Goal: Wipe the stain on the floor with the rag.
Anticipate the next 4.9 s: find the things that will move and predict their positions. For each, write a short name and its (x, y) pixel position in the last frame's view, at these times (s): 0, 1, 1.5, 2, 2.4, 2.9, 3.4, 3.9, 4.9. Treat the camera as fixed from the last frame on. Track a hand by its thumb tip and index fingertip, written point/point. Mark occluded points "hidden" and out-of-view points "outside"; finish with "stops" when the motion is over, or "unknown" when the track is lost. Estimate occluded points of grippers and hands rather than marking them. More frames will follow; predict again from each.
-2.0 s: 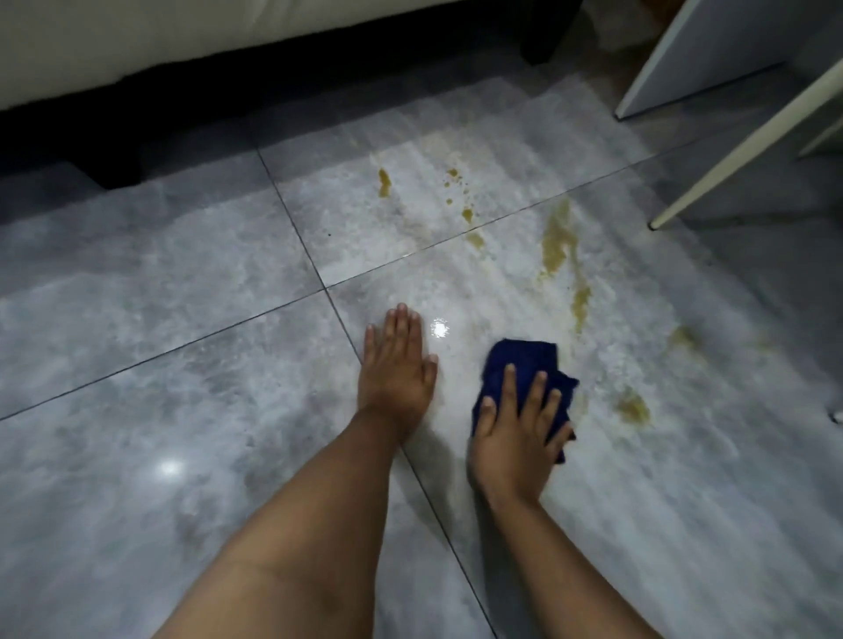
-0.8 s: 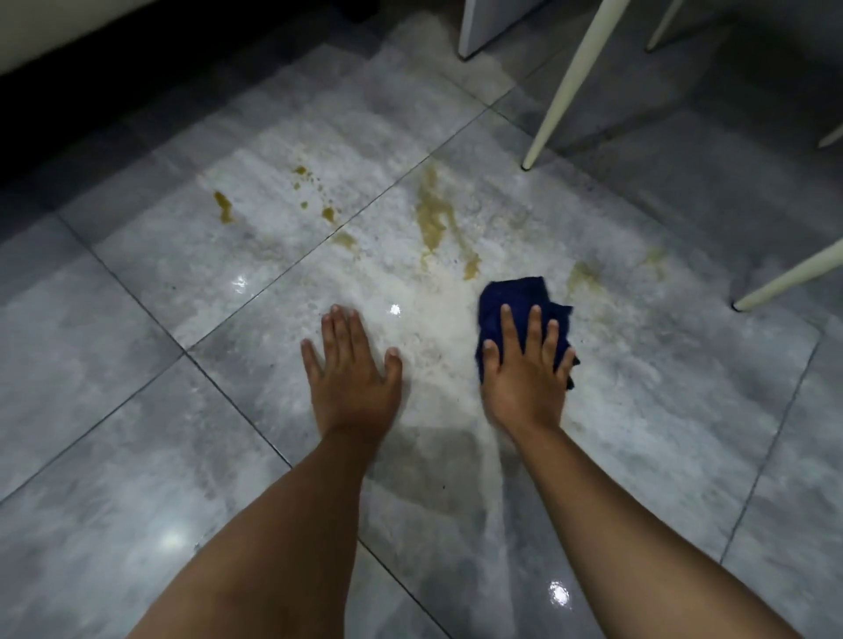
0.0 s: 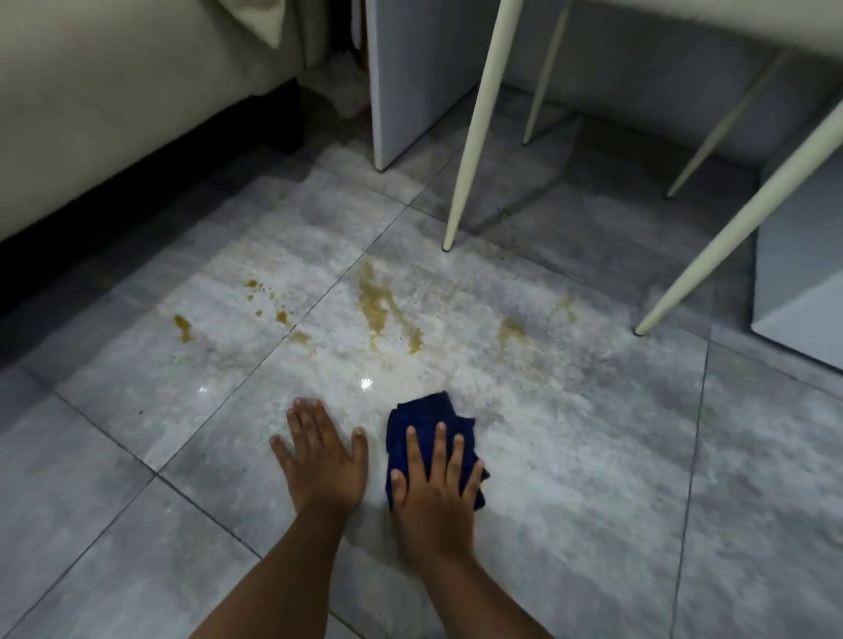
dark blue rag: (432, 445) (497, 328) (523, 345) (555, 342) (543, 314) (468, 369) (384, 326) (376, 304) (358, 278)
left hand: (356, 430)/(309, 400) (375, 398)/(337, 369) (381, 405)/(342, 375) (389, 383)/(351, 350) (398, 398)/(358, 367) (388, 399)/(348, 370) (320, 365)/(281, 341) (323, 373)/(284, 346) (320, 362)/(280, 339)
right hand: (399, 471)/(411, 444) (472, 332)/(490, 308) (493, 349)/(516, 326) (521, 351)/(543, 329) (520, 323)/(534, 301) (437, 380)/(458, 348) (354, 345)/(369, 312) (360, 329)/(364, 299) (339, 294)/(344, 266)

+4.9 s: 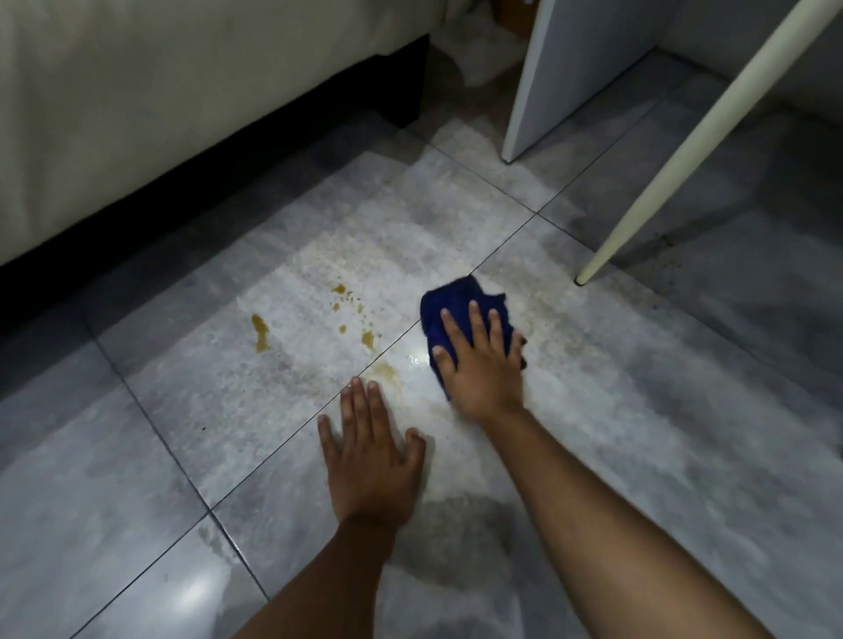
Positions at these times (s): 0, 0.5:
dark blue rag: (468, 325) (540, 389)
left hand: (407, 426)/(367, 384) (394, 435)/(351, 391)
right hand: (443, 342)/(453, 307) (510, 408)/(524, 369)

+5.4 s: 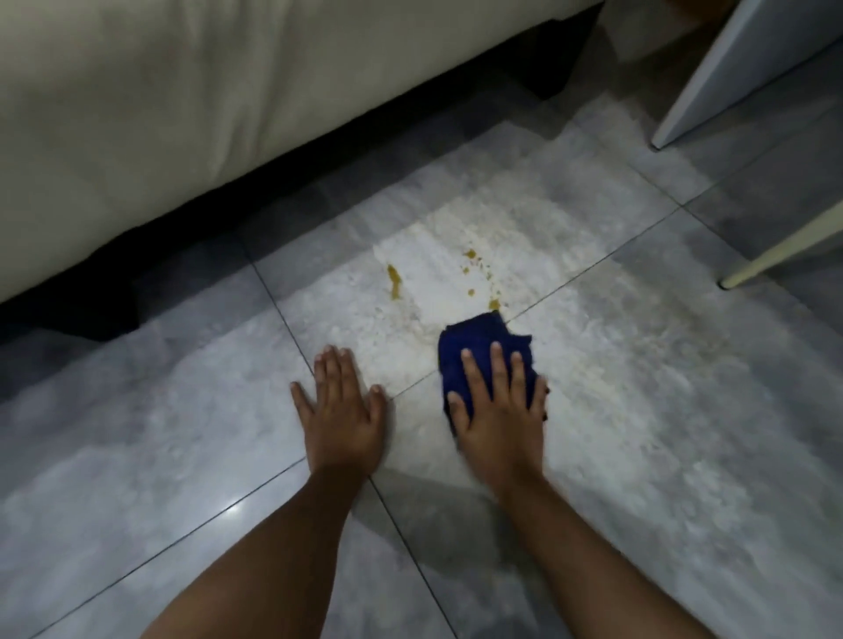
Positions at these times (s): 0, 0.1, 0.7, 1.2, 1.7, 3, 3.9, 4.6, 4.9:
dark blue rag: (487, 365) (519, 321) (510, 274) (488, 226) (483, 228) (571, 530) (548, 516) outside outside
left hand: (376, 381)/(343, 344) (371, 376)/(336, 339) (366, 359)/(334, 323) (361, 350)/(328, 313) (349, 361)/(314, 323) (357, 367)/(321, 331) (419, 412)/(402, 364) outside/(606, 609) outside
right hand: (457, 388)/(472, 349) (490, 343)/(508, 310) (481, 285)/(506, 257) (462, 242)/(477, 213) (461, 242)/(474, 212) (527, 544)/(558, 508) (507, 539)/(536, 496) outside outside

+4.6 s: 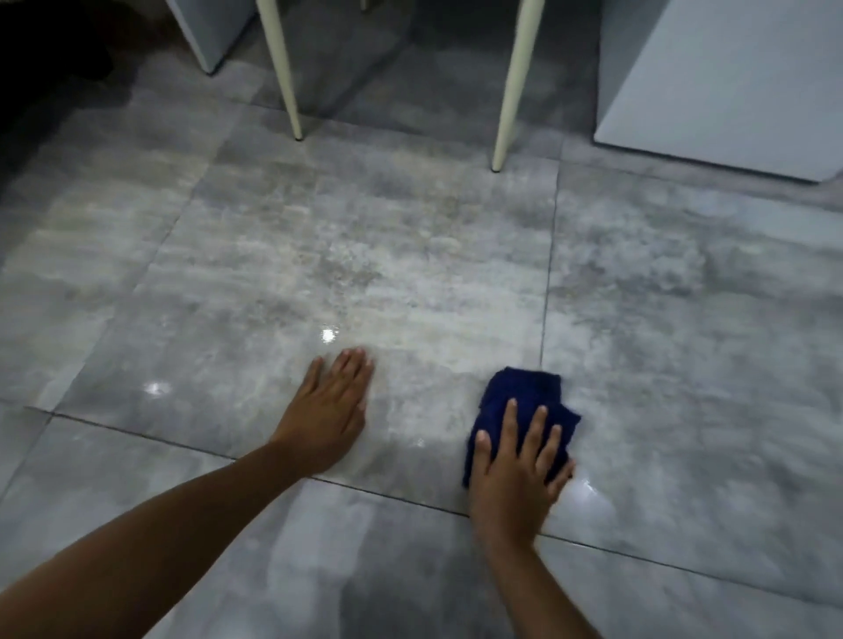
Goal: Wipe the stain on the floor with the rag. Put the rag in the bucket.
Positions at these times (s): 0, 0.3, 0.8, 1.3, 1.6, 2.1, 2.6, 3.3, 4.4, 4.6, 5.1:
dark blue rag: (520, 420) (561, 379) (684, 443) (798, 416) outside outside outside outside (663, 359) (598, 391) (661, 383)
left hand: (361, 405)/(364, 364) (435, 390)/(433, 342) (566, 361)/(560, 317) (616, 330)/(605, 289) (619, 339)/(607, 298) (618, 350)/(603, 311) (685, 361)/(671, 313) (618, 372)/(596, 330) (483, 327)/(465, 290) (475, 327)/(450, 290) (546, 359)/(523, 316)
right hand: (484, 437)/(512, 409) (527, 394)/(549, 363) (645, 444)/(672, 424) (758, 404)/(795, 396) outside (842, 485)/outside outside (835, 529)/outside (633, 359)/(666, 346) (564, 395)/(594, 379) (666, 392)/(661, 386)

